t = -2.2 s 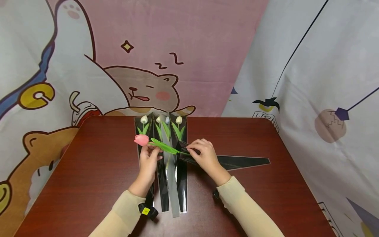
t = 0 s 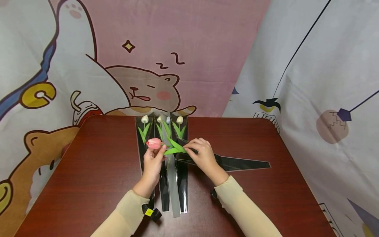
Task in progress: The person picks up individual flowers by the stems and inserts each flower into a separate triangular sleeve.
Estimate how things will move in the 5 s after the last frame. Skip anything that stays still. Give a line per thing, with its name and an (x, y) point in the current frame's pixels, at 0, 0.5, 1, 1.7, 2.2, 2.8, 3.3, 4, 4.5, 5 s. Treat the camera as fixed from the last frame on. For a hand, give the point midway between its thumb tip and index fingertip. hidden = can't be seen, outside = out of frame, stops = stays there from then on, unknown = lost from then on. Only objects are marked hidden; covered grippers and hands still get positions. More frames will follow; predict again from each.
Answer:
pink tulip with green leaves: (175, 149) (178, 151) (180, 151) (181, 149) (183, 151) (185, 152) (186, 153) (187, 154) (187, 153) (194, 147)
black triangular flower sleeve: (221, 161) (220, 160) (220, 160) (221, 159) (221, 159) (220, 159) (220, 159) (220, 159) (219, 158) (208, 154)
left hand: (166, 146) (170, 149) (172, 149) (164, 147) (166, 147) (168, 148) (173, 149) (173, 152) (179, 156) (177, 151)
right hand: (185, 149) (185, 149) (185, 149) (187, 148) (186, 148) (185, 148) (184, 148) (185, 146) (185, 145) (200, 138)

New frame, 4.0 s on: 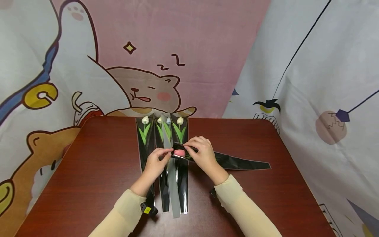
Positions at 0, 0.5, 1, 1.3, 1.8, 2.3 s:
pink tulip with green leaves: (187, 155) (188, 154) (194, 148) (191, 146) (184, 132) hidden
black triangular flower sleeve: (220, 159) (219, 158) (208, 155) (205, 154) (194, 143) hidden
left hand: (173, 153) (179, 156) (177, 151) (171, 147) (171, 142) unknown
right hand: (186, 147) (185, 145) (200, 139) (211, 147) (207, 145) unknown

